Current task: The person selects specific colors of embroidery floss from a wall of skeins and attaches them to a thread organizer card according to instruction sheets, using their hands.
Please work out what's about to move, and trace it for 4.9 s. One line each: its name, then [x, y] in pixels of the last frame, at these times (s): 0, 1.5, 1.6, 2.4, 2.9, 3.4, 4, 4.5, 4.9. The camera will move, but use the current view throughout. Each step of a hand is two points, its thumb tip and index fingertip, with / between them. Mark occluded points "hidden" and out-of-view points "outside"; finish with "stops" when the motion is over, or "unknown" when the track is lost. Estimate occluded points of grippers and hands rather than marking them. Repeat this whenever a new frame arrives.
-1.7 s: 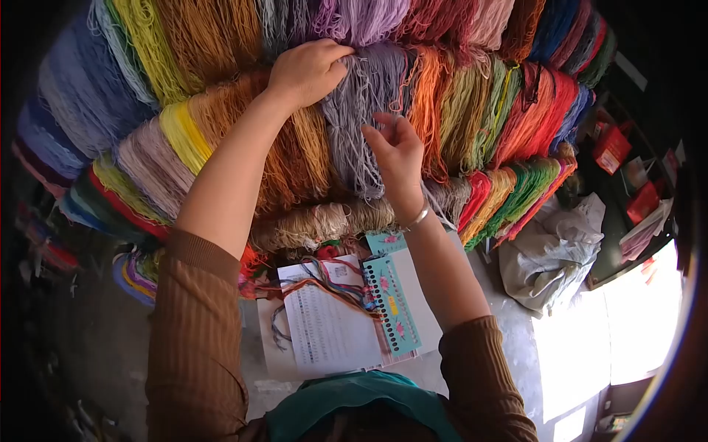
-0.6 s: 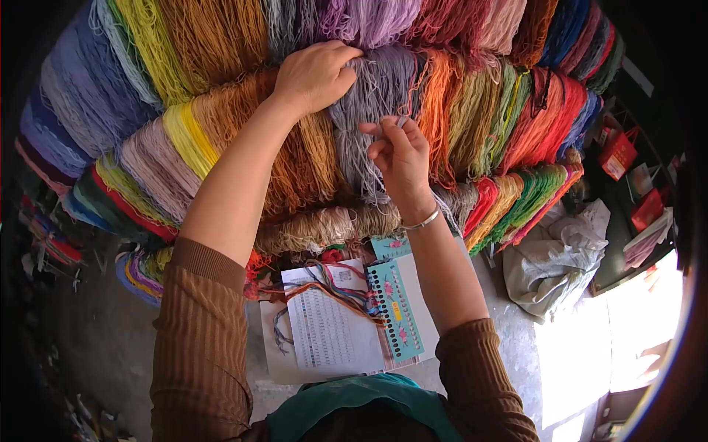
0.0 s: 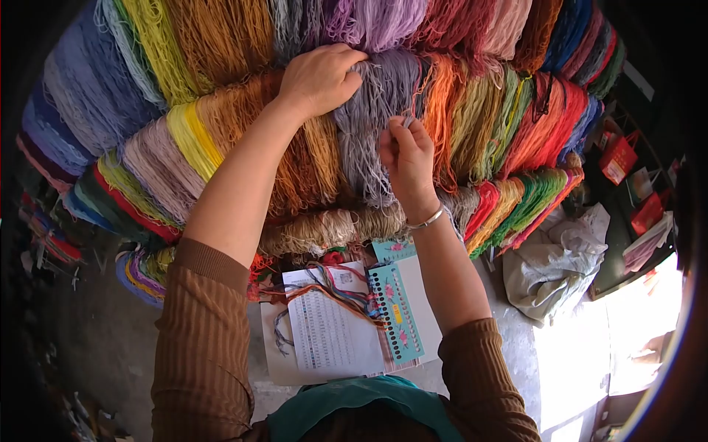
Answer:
bunch of grey-lavender floss strands: [435, 190] [417, 130] [419, 131] [472, 322] [504, 408] [445, 205] [431, 195] [432, 188] [431, 182]
left hand: [352, 71]/[360, 57] [353, 73]/[359, 56] [353, 73]/[357, 57] [365, 63]/[359, 61] stops
right hand: [396, 121]/[391, 122] [410, 131]/[414, 128] [412, 134]/[415, 133] [483, 345]/[478, 349] [532, 393]/[530, 396] [393, 162]/[399, 155] [385, 142]/[386, 143] [387, 140]/[392, 139] [381, 129]/[381, 120]

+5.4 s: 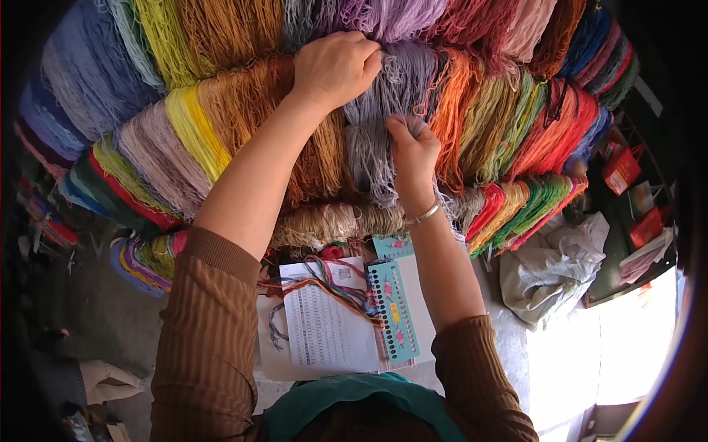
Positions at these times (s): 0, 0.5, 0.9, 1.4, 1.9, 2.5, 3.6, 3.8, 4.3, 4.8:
bunch of grey-lavender floss strands: [437, 186] [444, 140] [454, 238] [502, 406] [489, 276] [437, 173] [445, 185] [446, 183] [449, 178] [450, 178]
right hand: [391, 121]/[389, 121] [416, 132]/[416, 136] [432, 236]/[422, 234] [517, 423]/[515, 426] [452, 232]/[444, 218] [376, 119]/[379, 115] [396, 123]/[391, 128] [385, 125]/[386, 125] [387, 121]/[392, 108] [403, 116]/[399, 117]

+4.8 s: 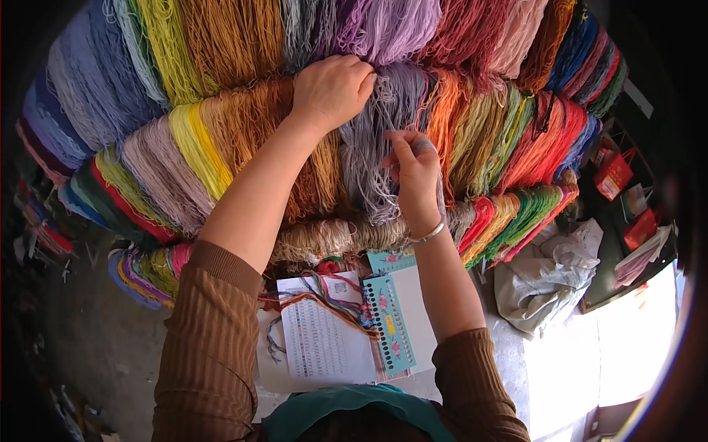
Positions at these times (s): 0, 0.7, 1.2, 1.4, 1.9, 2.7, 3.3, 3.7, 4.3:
bunch of grey-lavender floss strands: [440, 193] [438, 184] [436, 182] [435, 185] [429, 144] [505, 388] [443, 206] [418, 174] [426, 188]
right hand: [395, 135]/[392, 136] [386, 128]/[381, 117] [374, 120]/[377, 117] [380, 118]/[381, 117] [397, 132]/[396, 137] [518, 417]/[516, 420] [416, 199]/[408, 191] [371, 125]/[375, 121] [383, 130]/[381, 129]

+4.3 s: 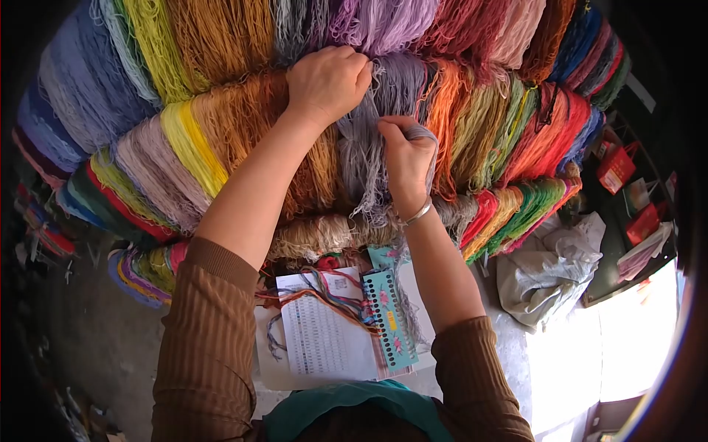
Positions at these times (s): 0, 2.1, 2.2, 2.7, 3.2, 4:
bunch of grey-lavender floss strands: [426, 182] [401, 234] [400, 233] [402, 235] [401, 252] [439, 304]
right hand: [381, 122]/[379, 122] [379, 132]/[383, 131] [380, 132]/[385, 131] [397, 146]/[406, 144] [415, 175]/[421, 174] [450, 324]/[445, 328]

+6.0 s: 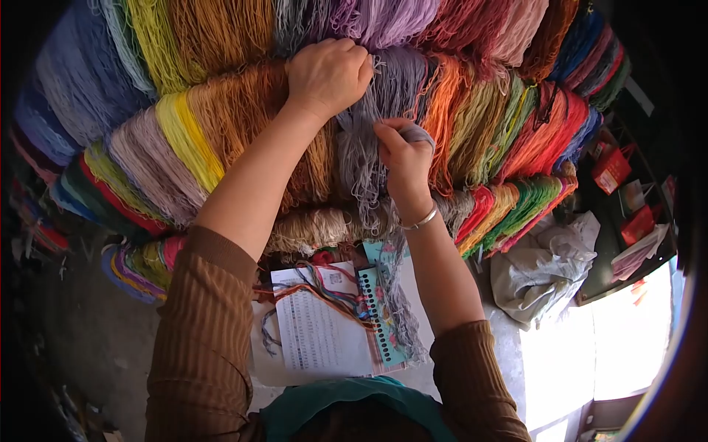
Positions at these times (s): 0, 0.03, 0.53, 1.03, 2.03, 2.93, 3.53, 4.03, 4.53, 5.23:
bunch of grey-lavender floss strands: [394, 249] [394, 248] [397, 247] [393, 251] [493, 410] [432, 190] [438, 193] [430, 239] [509, 406] [447, 386]
left hand: [367, 56]/[358, 61] [367, 56]/[358, 61] [367, 57]/[357, 61] [368, 56]/[358, 62] [369, 55]/[356, 63] [369, 57]/[358, 62] [368, 57]/[357, 62] [369, 56]/[357, 61] [370, 54]/[357, 58] [385, 194]/[374, 177]
right hand: [378, 125]/[378, 127] [379, 125]/[379, 127] [390, 134]/[394, 137] [393, 133]/[389, 133] [521, 428]/[519, 430] [367, 125]/[370, 124] [387, 130]/[389, 134] [461, 237]/[463, 239] [542, 431]/[539, 432] [467, 392]/[466, 394]

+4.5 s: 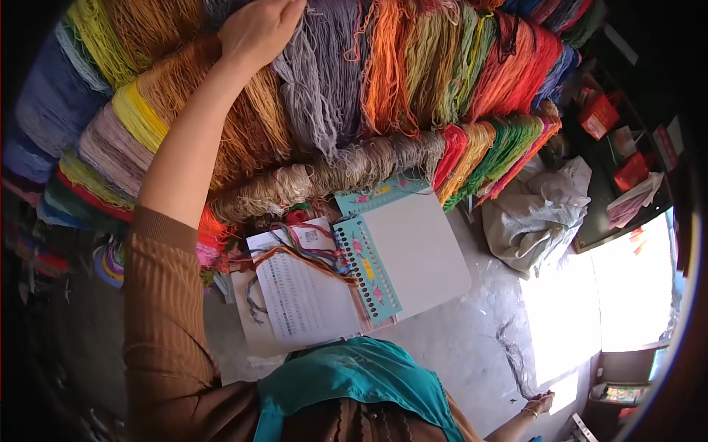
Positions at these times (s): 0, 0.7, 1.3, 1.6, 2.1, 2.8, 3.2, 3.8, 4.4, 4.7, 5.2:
bunch of grey-lavender floss strands: [514, 359] [446, 340] [423, 362] [397, 381] [340, 370] [322, 367] [321, 369] [322, 403] [375, 365] [429, 296] [385, 269]
left hand: [296, 4]/[288, 12] [346, 142]/[335, 128] [396, 375]/[421, 355] [370, 384]/[366, 387] [267, 350]/[270, 352] [261, 355]/[259, 357] [252, 363]/[255, 364] [320, 397]/[323, 388] [349, 356]/[350, 357] [344, 295]/[348, 295] [354, 284]/[353, 284]
right hand: [551, 386]/[549, 386] [467, 345]/[467, 348] [432, 367]/[431, 364] [429, 372]/[428, 365] [409, 374]/[410, 368] [402, 364]/[404, 358] [416, 364]/[416, 355] [323, 396]/[326, 388] [381, 361]/[383, 361] [480, 296]/[481, 292] [388, 271]/[378, 243]

